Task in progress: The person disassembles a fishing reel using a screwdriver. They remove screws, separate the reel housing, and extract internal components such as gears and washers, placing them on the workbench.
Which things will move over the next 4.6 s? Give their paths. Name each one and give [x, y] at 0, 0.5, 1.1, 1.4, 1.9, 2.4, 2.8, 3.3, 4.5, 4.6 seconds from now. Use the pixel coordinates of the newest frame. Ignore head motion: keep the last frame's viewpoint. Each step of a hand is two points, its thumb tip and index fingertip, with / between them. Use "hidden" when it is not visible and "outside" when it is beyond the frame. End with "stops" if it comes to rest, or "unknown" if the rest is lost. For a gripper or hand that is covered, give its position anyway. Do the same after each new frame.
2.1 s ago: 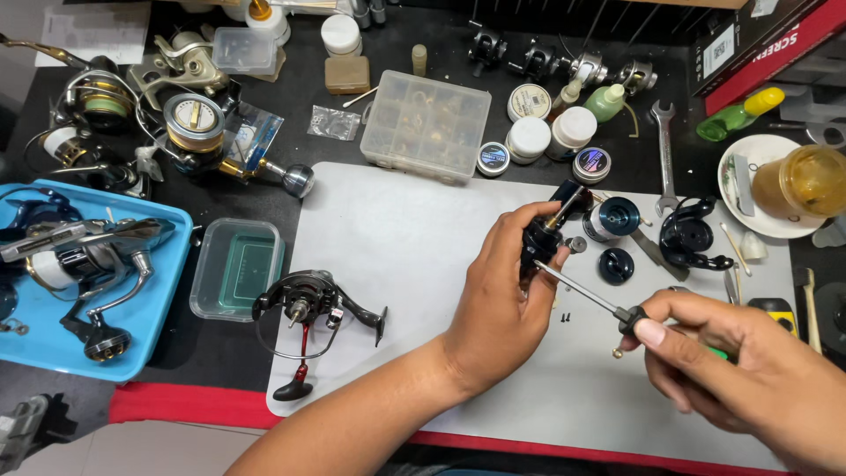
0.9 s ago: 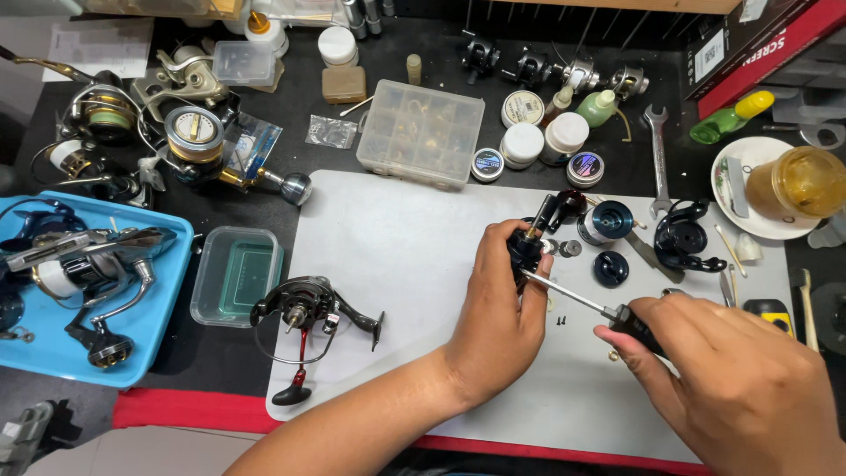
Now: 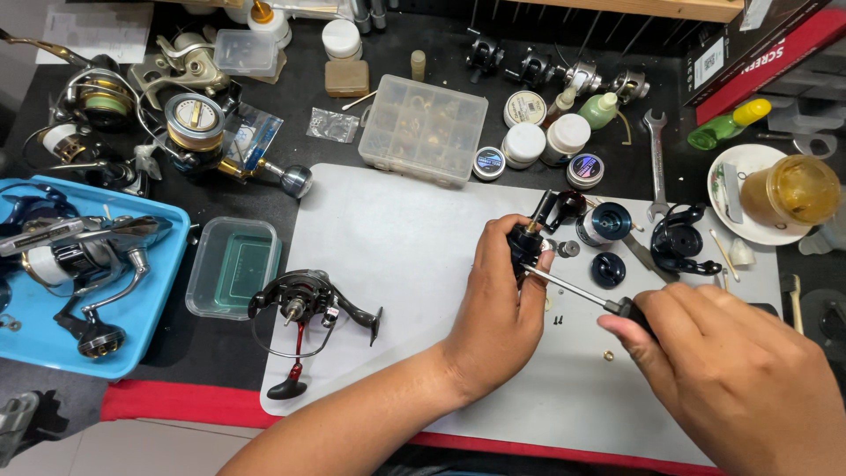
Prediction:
dark blue fishing reel body: [525, 247] [520, 242] [521, 241] [523, 242] [538, 255] [543, 252] [547, 254] [506, 230] [504, 235] [506, 243]
green and black screwdriver: [631, 311] [624, 310] [628, 301] [631, 306] [599, 306] [583, 298] [640, 293] [618, 354] [653, 353] [688, 353]
small black screw: hidden hidden hidden hidden hidden hidden [599, 275] [586, 332] [544, 316] [544, 316]
left hand: [542, 257]/[537, 232] [538, 252]/[531, 226] [540, 251]/[530, 224] [545, 252]/[532, 223] [543, 281]/[545, 229] [546, 278]/[546, 227] [566, 271]/[554, 227] [494, 227]/[520, 207] [482, 198]/[517, 199] [491, 201]/[528, 198]
right hand: [603, 323]/[664, 331] [610, 314]/[643, 297] [619, 314]/[647, 287] [632, 310]/[649, 287] [550, 282]/[554, 273] [538, 287]/[560, 278] [593, 285]/[599, 278] [585, 348]/[587, 345] [634, 381]/[654, 350] [668, 378]/[688, 347]

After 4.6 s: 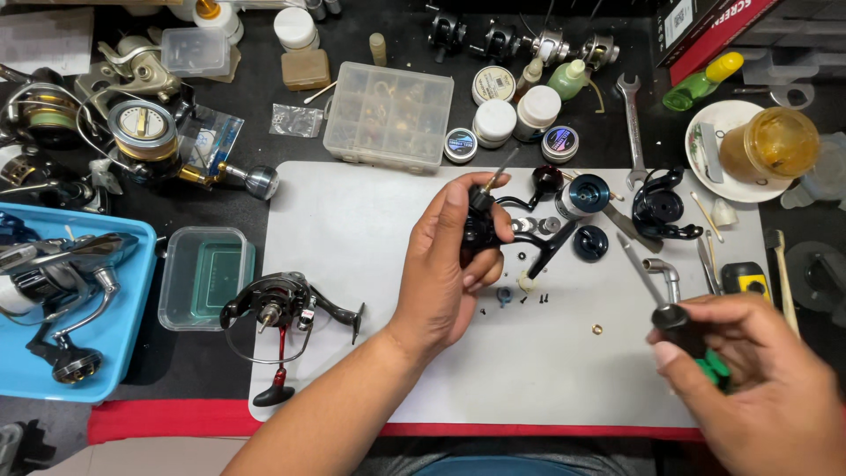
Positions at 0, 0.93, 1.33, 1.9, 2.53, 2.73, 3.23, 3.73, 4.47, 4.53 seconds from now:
dark blue fishing reel body: [478, 229] [503, 256] [504, 257] [511, 259] [521, 259] [516, 260] [523, 273] [522, 267] [513, 263] [514, 265]
green and black screwdriver: [674, 323] [606, 347] [605, 347] [618, 352] [617, 357] [613, 357] [621, 374] [622, 366] [615, 353] [615, 357]
left hand: [458, 187]/[498, 180] [543, 249]/[543, 224] [543, 247]/[542, 222] [544, 251]/[540, 220] [546, 251]/[540, 225] [548, 252]/[537, 227] [555, 264]/[546, 236] [554, 260]/[543, 232] [545, 257]/[535, 232] [546, 257]/[537, 231]
right hand: [656, 350]/[674, 317] [610, 365]/[615, 325] [610, 366]/[612, 327] [636, 360]/[616, 355] [620, 388]/[628, 345] [608, 376]/[617, 321] [631, 364]/[617, 427] [617, 387]/[629, 327] [610, 376]/[637, 346] [604, 372]/[641, 343]

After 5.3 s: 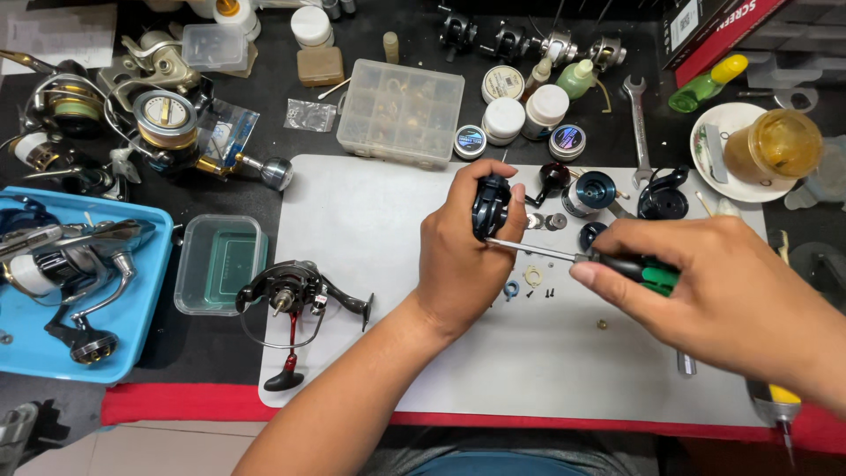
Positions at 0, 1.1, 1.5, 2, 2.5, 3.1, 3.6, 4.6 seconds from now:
dark blue fishing reel body: [490, 208] [489, 202] [489, 202] [492, 205] [499, 212] [510, 216] [508, 222] [454, 206]
green and black screwdriver: [601, 263] [598, 245] [600, 246] [603, 246] [614, 254] [554, 259] [614, 261] [574, 308]
left hand: [520, 195]/[507, 177] [520, 191]/[508, 179] [519, 191]/[509, 179] [522, 193]/[513, 182] [534, 199]/[532, 195] [543, 246]/[535, 195] [546, 215]/[533, 199] [486, 180]/[479, 168]
right hand: [584, 279]/[597, 272] [584, 260]/[649, 264] [590, 254]/[627, 252] [589, 276]/[623, 235] [605, 267]/[640, 247] [514, 259]/[518, 247] [556, 254]/[571, 256] [549, 303]/[556, 311]

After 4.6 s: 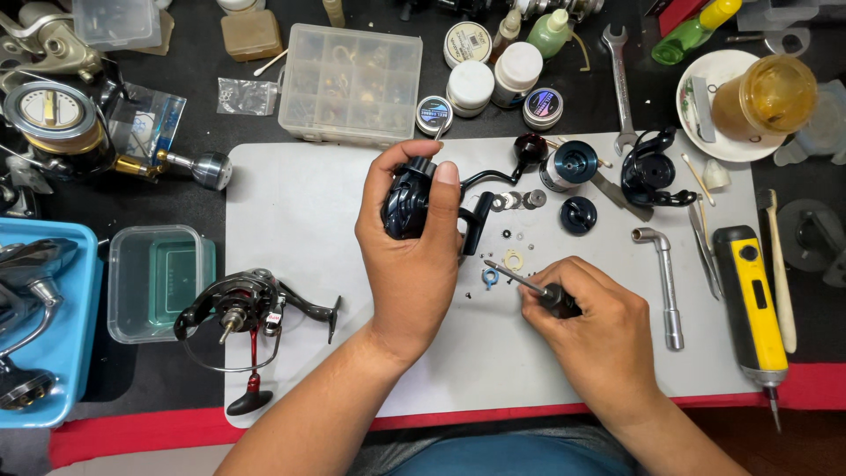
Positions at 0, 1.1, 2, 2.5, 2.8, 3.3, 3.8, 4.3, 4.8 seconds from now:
dark blue fishing reel body: [411, 202] [399, 201] [506, 211] [515, 220] [520, 209] [529, 209] [533, 225] [532, 230] [520, 216]
green and black screwdriver: [555, 299] [548, 290] [637, 283] [637, 299] stops
left hand: [446, 170]/[437, 156] [438, 166]/[429, 157] [477, 193]/[520, 150] [487, 197]/[534, 153] [498, 197]/[528, 144] [519, 203]/[530, 152] [529, 222]/[548, 183] [521, 218]/[540, 186] [496, 197]/[536, 168]
right hand: [528, 293]/[536, 302] [517, 289]/[519, 279] [621, 293]/[625, 260] [649, 252]/[648, 228] [545, 216]/[557, 198] [548, 212]/[561, 204] [553, 222]/[572, 209] [553, 228]/[562, 211] [521, 258]/[531, 188]

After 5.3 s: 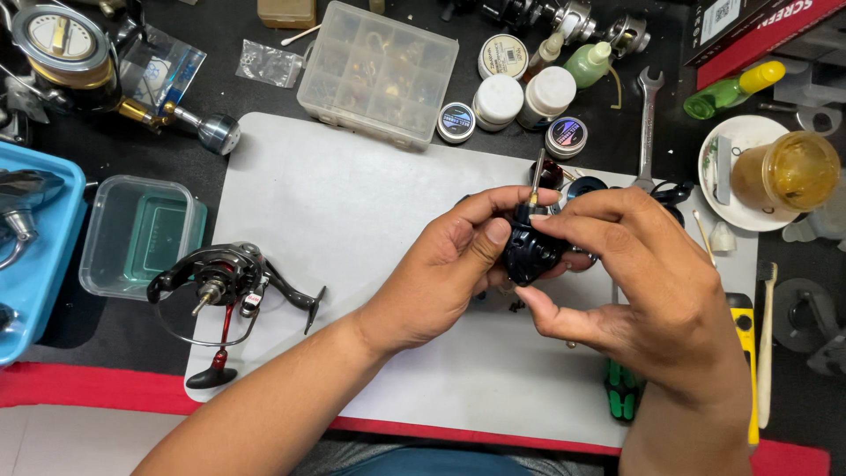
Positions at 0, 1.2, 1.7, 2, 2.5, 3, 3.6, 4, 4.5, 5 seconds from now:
dark blue fishing reel body: [529, 246] [525, 242] [523, 241] [524, 241] [522, 241] [522, 239] [517, 231] stops
dark reel side cover: [531, 253] [605, 277] [609, 255] [610, 254] [609, 247] [617, 240] [591, 237] [592, 256] [639, 266] [655, 227]
left hand: [507, 220]/[553, 194] [501, 218]/[547, 188] [497, 216]/[546, 185] [496, 216]/[547, 186] [498, 217]/[545, 185] [497, 215]/[545, 184] [490, 209]/[540, 178] stops
right hand: [520, 277]/[542, 217] [618, 335]/[635, 231] [617, 310]/[653, 212] [621, 312]/[652, 208] [618, 303]/[652, 200] [634, 294]/[658, 193] [594, 246]/[602, 229] [612, 283]/[638, 276] [676, 286]/[653, 229] [664, 221]/[663, 190]

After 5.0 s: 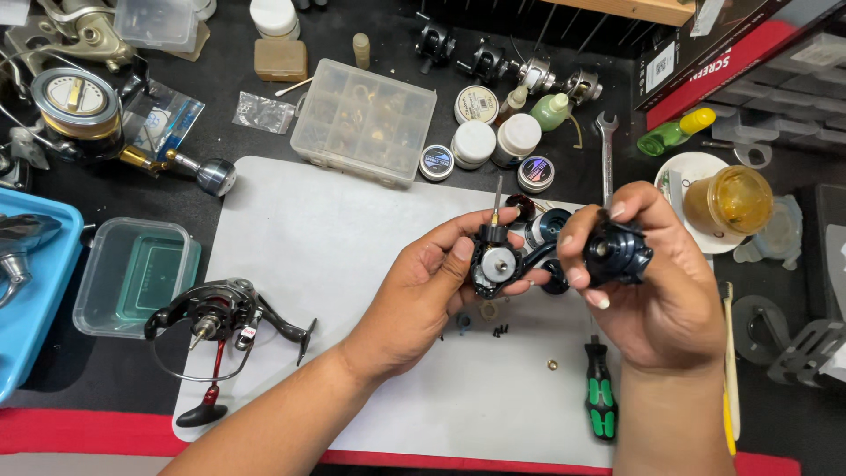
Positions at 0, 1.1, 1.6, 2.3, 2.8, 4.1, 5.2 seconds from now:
dark blue fishing reel body: [494, 260] [492, 256] [491, 255] [494, 254] [486, 245] [497, 264] [481, 410]
dark reel side cover: [615, 253] [598, 242] [593, 241] [551, 257] [578, 262] [541, 319] [541, 319]
left hand: [469, 240]/[515, 213] [467, 235]/[510, 208] [466, 233]/[508, 208] [470, 234]/[511, 205] [457, 227]/[494, 196] [473, 242]/[507, 205] [486, 429]/[482, 373]
right hand: [622, 247]/[618, 221] [631, 242]/[584, 191] [621, 268]/[601, 217] [530, 275]/[519, 268] [562, 282]/[582, 246] [608, 350]/[609, 338] [541, 427]/[515, 395]

